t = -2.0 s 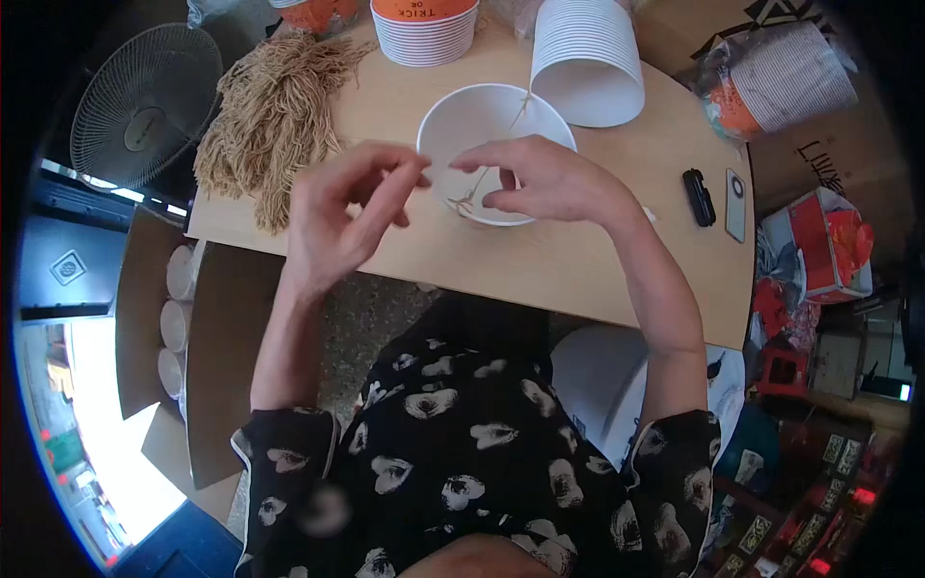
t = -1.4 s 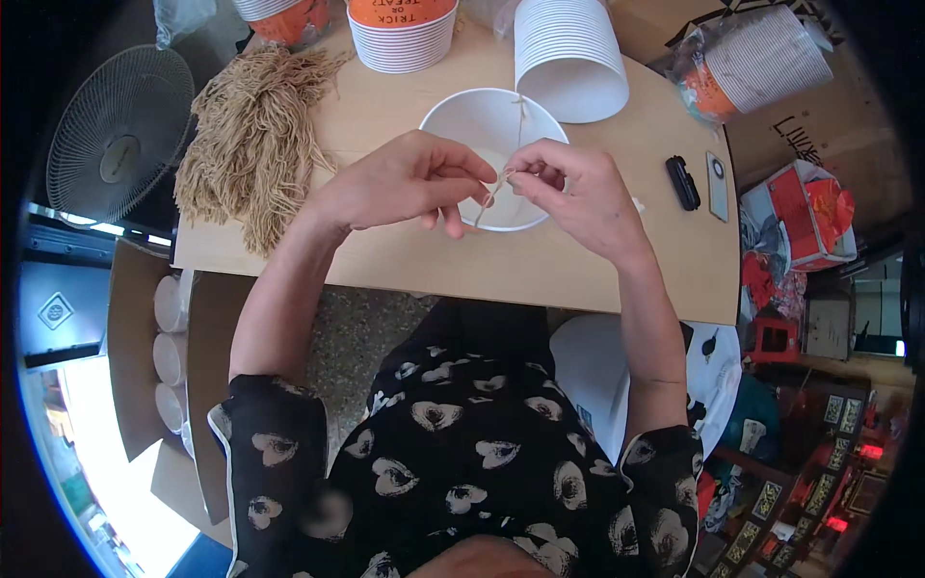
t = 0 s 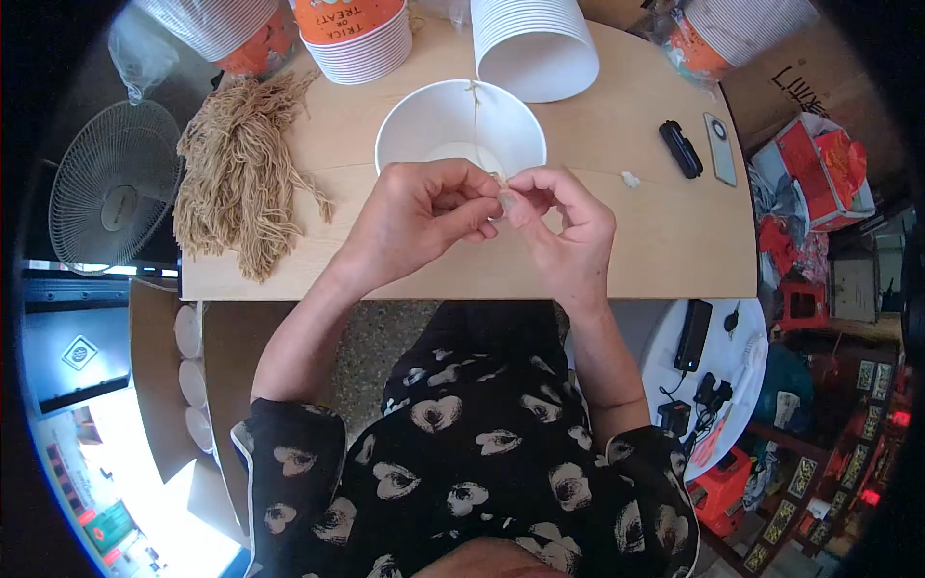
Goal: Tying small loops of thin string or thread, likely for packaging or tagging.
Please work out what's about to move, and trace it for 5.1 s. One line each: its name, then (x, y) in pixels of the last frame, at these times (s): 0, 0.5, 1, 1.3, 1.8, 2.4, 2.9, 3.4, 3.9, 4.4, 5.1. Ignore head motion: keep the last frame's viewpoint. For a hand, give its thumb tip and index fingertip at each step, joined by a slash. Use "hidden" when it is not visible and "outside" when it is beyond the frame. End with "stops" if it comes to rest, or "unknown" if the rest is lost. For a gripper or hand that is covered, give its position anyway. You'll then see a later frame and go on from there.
piece of tan twine: (500, 185) (496, 193) (493, 205) (477, 207) (437, 208) (443, 199) (457, 213) (473, 191) (485, 196) (488, 189) (467, 181)
left hand: (494, 204)/(495, 202) (490, 210)/(492, 211) (487, 226)/(483, 230) (473, 227)/(467, 232) (423, 229)/(421, 230) (429, 217)/(431, 221) (446, 233)/(448, 236) (454, 206)/(458, 199) (471, 207)/(474, 206) (463, 196)/(473, 197) (450, 211)/(455, 177)
right hand: (504, 202)/(515, 187) (550, 191)/(526, 183) (508, 217)/(504, 247) (521, 229)/(516, 240) (633, 179)/(641, 174) (615, 174)/(614, 157) (495, 239)/(487, 232) (501, 218)/(495, 214) (507, 190)/(500, 179) (506, 183)/(499, 182) (484, 181)/(472, 180)

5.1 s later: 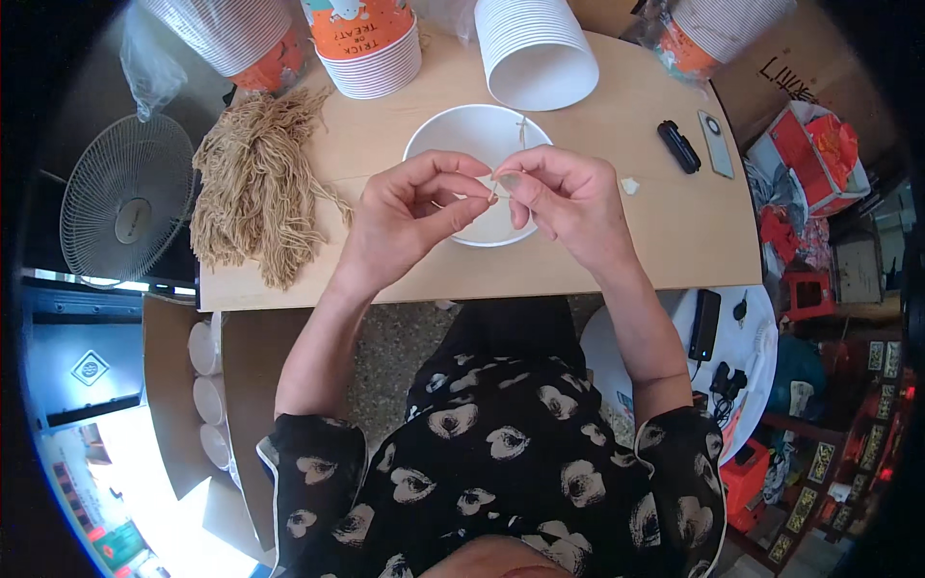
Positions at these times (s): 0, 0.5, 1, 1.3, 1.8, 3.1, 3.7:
piece of tan twine: (494, 178) (480, 188) (484, 193) (476, 186) (471, 188) (467, 200) (472, 198)
left hand: (481, 205)/(483, 175) (476, 203)/(468, 171) (469, 206)/(470, 197) (459, 202)/(466, 197) (450, 198)/(458, 191) (459, 221)/(462, 211) (461, 215)/(465, 207)
right hand: (511, 177)/(499, 177) (490, 184)/(481, 188) (486, 170)/(469, 169) (485, 165)/(470, 157) (478, 214)/(489, 196) (481, 217)/(483, 214) (483, 212)/(486, 214)

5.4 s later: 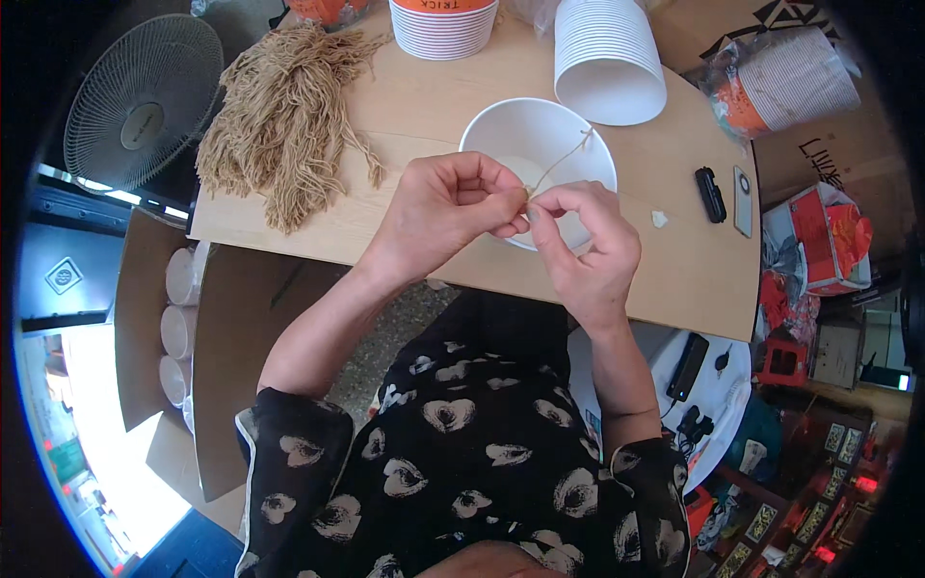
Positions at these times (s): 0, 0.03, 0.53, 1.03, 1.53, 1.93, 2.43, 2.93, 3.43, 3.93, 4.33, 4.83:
piece of tan twine: (530, 191) (530, 190) (528, 190) (528, 193) (537, 197) (524, 203) (520, 212) (520, 220) (523, 217) (522, 216) (530, 211) (534, 192)
left hand: (517, 197)/(519, 195) (517, 197)/(520, 195) (516, 203)/(520, 199) (519, 215)/(518, 204) (511, 213)/(513, 204) (510, 214)/(512, 205) (502, 219)/(504, 203) (501, 233)/(503, 218) (502, 232)/(506, 218) (502, 233)/(507, 220) (508, 224)/(514, 192) (521, 212)/(524, 196)
right hand: (538, 211)/(544, 204) (540, 210)/(545, 204) (536, 208)/(536, 202) (540, 209)/(537, 204) (557, 198)/(551, 187) (533, 217)/(537, 207) (533, 217)/(532, 209) (525, 226)/(526, 216) (533, 218)/(534, 210) (537, 218)/(533, 207) (538, 211)/(539, 207) (549, 190)/(551, 187)

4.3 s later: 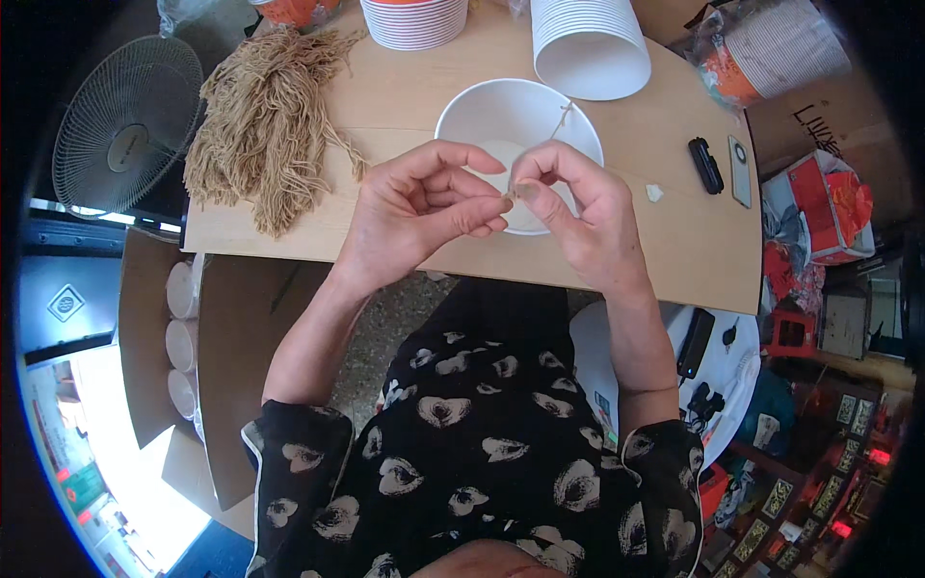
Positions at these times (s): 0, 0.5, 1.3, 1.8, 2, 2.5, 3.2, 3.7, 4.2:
orange Halloween paper bucket with white inside: (519, 155) (519, 155) (519, 155) (519, 155) (521, 151) (493, 61) outside outside outside
piece of tan twine: (512, 192) (514, 173) (564, 155) (568, 195) (556, 218) hidden hidden hidden hidden
left hand: (489, 207)/(494, 174) (501, 194)/(504, 177) (477, 196)/(474, 190) (472, 230)/(489, 208) (468, 224)/(487, 212) (384, 11)/(392, 4) outside outside (519, 55)/(512, 44)
right hand: (520, 192)/(522, 188) (529, 169)/(531, 166) (614, 145)/(613, 139) (602, 194)/(603, 181) (571, 226)/(574, 209) (554, 130)/(571, 46) outside outside (646, 20)/(652, 24)

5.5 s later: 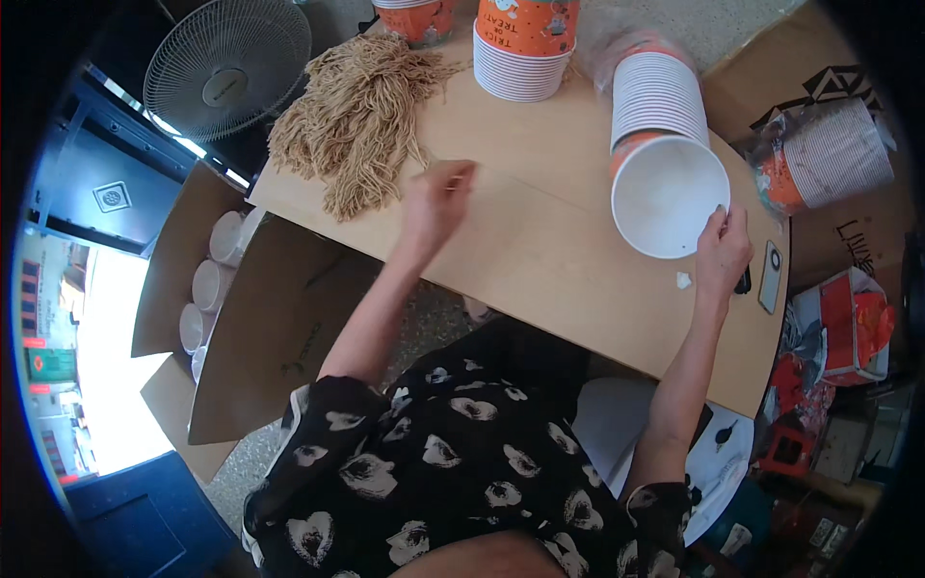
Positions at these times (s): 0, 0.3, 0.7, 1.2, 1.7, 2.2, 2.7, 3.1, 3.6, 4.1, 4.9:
orange Halloween paper bucket with white inside: (668, 192) (590, 206) (576, 192) (576, 192) (576, 192) (576, 192) (577, 192) (572, 189) (571, 191) (573, 190) (579, 184)
piece of tan twine: hidden hidden (418, 153) (473, 240) (540, 293) (564, 321) (554, 300) (550, 299) (548, 297) (546, 295) (571, 288)
left hand: (471, 176)/(472, 168) (429, 160)/(420, 155) (432, 188)/(429, 184) (470, 322)/(469, 318) (527, 330)/(525, 324) (562, 317)/(560, 310) (557, 254)/(563, 239) (561, 255)/(562, 244) (562, 255)/(567, 244) (583, 242)/(590, 232) (612, 253)/(629, 236)
right hand: (721, 209)/(721, 212) (660, 221)/(655, 227) (637, 254)/(635, 262) (499, 315)/(483, 294) (556, 342)/(562, 324) (572, 326)/(574, 322) (586, 297)/(594, 287) (579, 289)/(587, 279) (577, 281)/(583, 271) (581, 269)/(586, 260) (607, 253)/(613, 243)

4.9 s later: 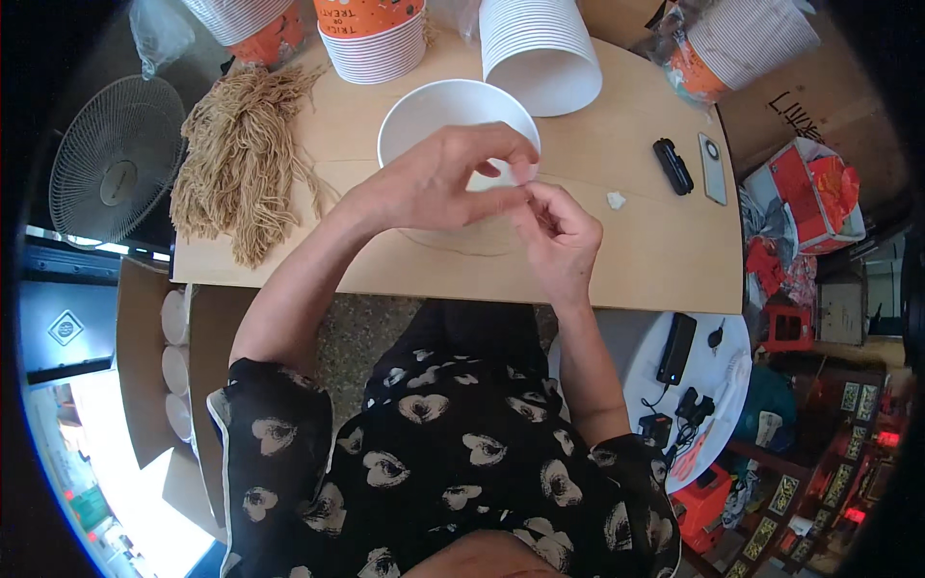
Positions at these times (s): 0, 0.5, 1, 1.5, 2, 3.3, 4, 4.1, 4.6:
orange Halloween paper bucket with white inside: (458, 142) (420, 151) (397, 163) stops
piece of tan twine: (484, 253) (520, 186) (497, 180) (512, 183) (501, 183) (527, 172) stops
left hand: (514, 202)/(527, 177) (486, 217)/(527, 165) (495, 204)/(505, 177) (495, 181)/(506, 190) (492, 180)/(496, 192) (506, 179)/(511, 173) (495, 164)/(503, 175) (497, 166)/(505, 177) (500, 178)/(502, 186)
right hand: (512, 202)/(515, 190) (536, 188)/(532, 180) (510, 179)/(504, 172) (532, 177)/(529, 173) (525, 180)/(526, 183) (552, 170)/(546, 165) (528, 195)/(531, 165) (522, 193)/(527, 165) (543, 179)/(536, 170)

